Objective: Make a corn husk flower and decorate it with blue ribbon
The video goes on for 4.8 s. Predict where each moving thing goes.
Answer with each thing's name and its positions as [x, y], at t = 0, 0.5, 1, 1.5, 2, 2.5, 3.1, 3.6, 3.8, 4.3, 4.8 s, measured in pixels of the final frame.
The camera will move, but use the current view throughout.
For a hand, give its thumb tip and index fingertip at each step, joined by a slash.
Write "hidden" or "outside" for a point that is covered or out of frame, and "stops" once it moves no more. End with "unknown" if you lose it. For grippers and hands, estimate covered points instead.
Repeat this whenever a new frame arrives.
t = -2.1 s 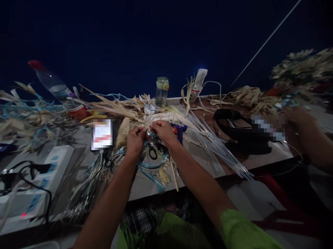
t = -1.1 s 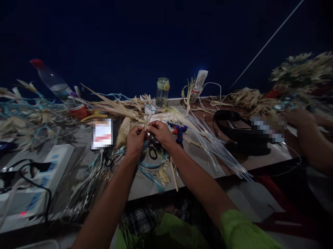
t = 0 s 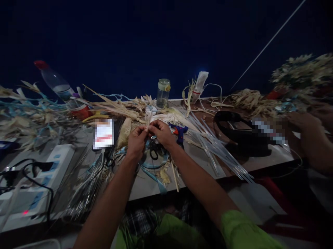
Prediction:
right hand: [149, 126]/[151, 126] [148, 128]/[148, 128] [149, 129]/[149, 129] [150, 128]/[151, 130] [148, 130]/[149, 133] [153, 120]/[152, 125] [156, 124]/[156, 124] [158, 116]/[155, 124] [155, 118]/[157, 125] [155, 120]/[158, 125] [160, 115]/[156, 117]

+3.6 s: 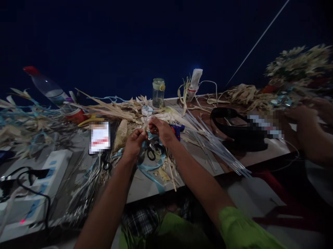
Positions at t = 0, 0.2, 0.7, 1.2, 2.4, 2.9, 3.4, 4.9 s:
corn husk flower on wire stem: [146, 128] [147, 127] [147, 127] [147, 125] [147, 126] [148, 127] [146, 128] [151, 133]
left hand: [147, 133]/[145, 135] [148, 133]/[146, 135] [148, 133]/[145, 134] [148, 134]/[145, 135] [148, 134]/[145, 135] [147, 134]/[144, 135] [147, 132]/[146, 134] [153, 139]/[151, 140]
right hand: [152, 117]/[150, 125] [149, 120]/[152, 126] [150, 121]/[153, 126] [154, 116]/[151, 119] [155, 116]/[152, 125] [157, 115]/[155, 124] [150, 122]/[152, 124] [150, 125]/[154, 129]

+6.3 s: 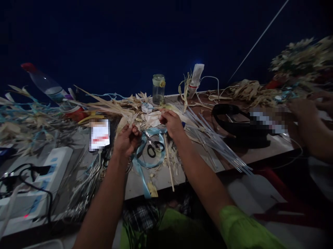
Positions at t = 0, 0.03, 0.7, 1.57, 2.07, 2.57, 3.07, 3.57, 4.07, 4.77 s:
corn husk flower on wire stem: [131, 122] [131, 122] [131, 121] [130, 122] [129, 121] [138, 123] [143, 124] [144, 125] [145, 127] [144, 128]
left hand: [135, 125]/[134, 127] [134, 125]/[134, 127] [134, 126]/[134, 126] [132, 127]/[132, 126] [133, 126]/[132, 126] [141, 131]/[138, 127] [147, 130]/[143, 129] [147, 130]/[143, 131] [146, 129]/[142, 130] [145, 129]/[142, 134]
right hand: [162, 111]/[160, 111] [161, 112]/[160, 111] [158, 118]/[155, 113] [149, 123]/[147, 121] [149, 119]/[152, 121] [146, 129]/[148, 129] [145, 133]/[145, 133] [147, 128]/[148, 129] stops

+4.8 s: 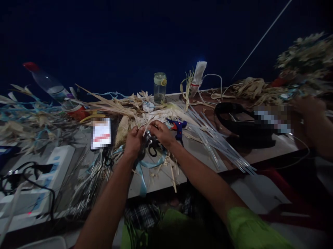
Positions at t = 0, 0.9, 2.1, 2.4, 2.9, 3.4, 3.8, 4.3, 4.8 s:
corn husk flower on wire stem: [145, 127] [144, 125] [144, 127] [145, 129] [144, 129] [139, 125] [135, 123] [137, 124] [134, 124]
black-handled scissors: [152, 146] [152, 146] [152, 146] [152, 146] [152, 146] [152, 146] [152, 146] [150, 145] [157, 136]
long narrow husk strip: [173, 174] [173, 174] [173, 174] [173, 174] [169, 181] [168, 180] stops
left hand: [146, 128]/[143, 133] [145, 128]/[142, 129] [150, 132]/[146, 132] [150, 132]/[148, 132] [149, 134]/[145, 135] [145, 128]/[141, 130] stops
right hand: [148, 127]/[149, 129] [152, 122]/[153, 128] [145, 132]/[149, 133] [147, 131]/[151, 134] [156, 125]/[160, 128] [167, 112]/[166, 118] [157, 123]/[156, 118] [152, 149]/[154, 143] [157, 140]/[159, 138]

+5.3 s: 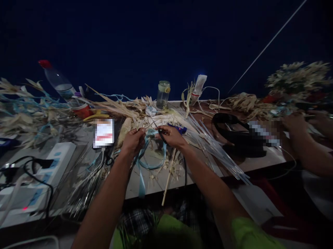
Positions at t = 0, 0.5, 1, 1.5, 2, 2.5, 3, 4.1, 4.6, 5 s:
corn husk flower on wire stem: [140, 125] [139, 125] [141, 126] [139, 125] [133, 124] [130, 124] [134, 124] [134, 125] [143, 126] [147, 127]
black-handled scissors: [159, 132] [163, 133] [162, 135] [163, 136] [162, 137] [162, 142] [159, 136] [149, 140] [153, 145] [153, 145]
left hand: [147, 130]/[143, 134] [145, 128]/[141, 135] [148, 130]/[142, 135] [145, 129]/[140, 134] [140, 126]/[136, 132] [138, 126]/[134, 132] [141, 126]/[138, 129] [142, 127]/[138, 132] [149, 129]/[146, 132] [151, 130]/[147, 133]
right hand: [156, 136]/[154, 130] [160, 138]/[158, 133] [158, 142]/[158, 138] [160, 143]/[159, 139] [161, 144]/[159, 141] [162, 147]/[160, 144] [159, 142]/[159, 133] [147, 139]/[147, 134] [151, 125]/[151, 130] [151, 127]/[151, 132]

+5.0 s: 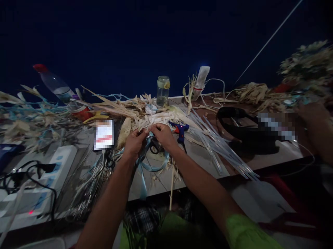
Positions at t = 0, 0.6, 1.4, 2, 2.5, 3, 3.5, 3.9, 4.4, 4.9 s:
left hand: [150, 130]/[146, 133] [149, 130]/[146, 133] [142, 129]/[147, 127] [148, 131]/[147, 129] [152, 134]/[149, 130] [152, 135]/[149, 133] [151, 132]/[146, 131] stops

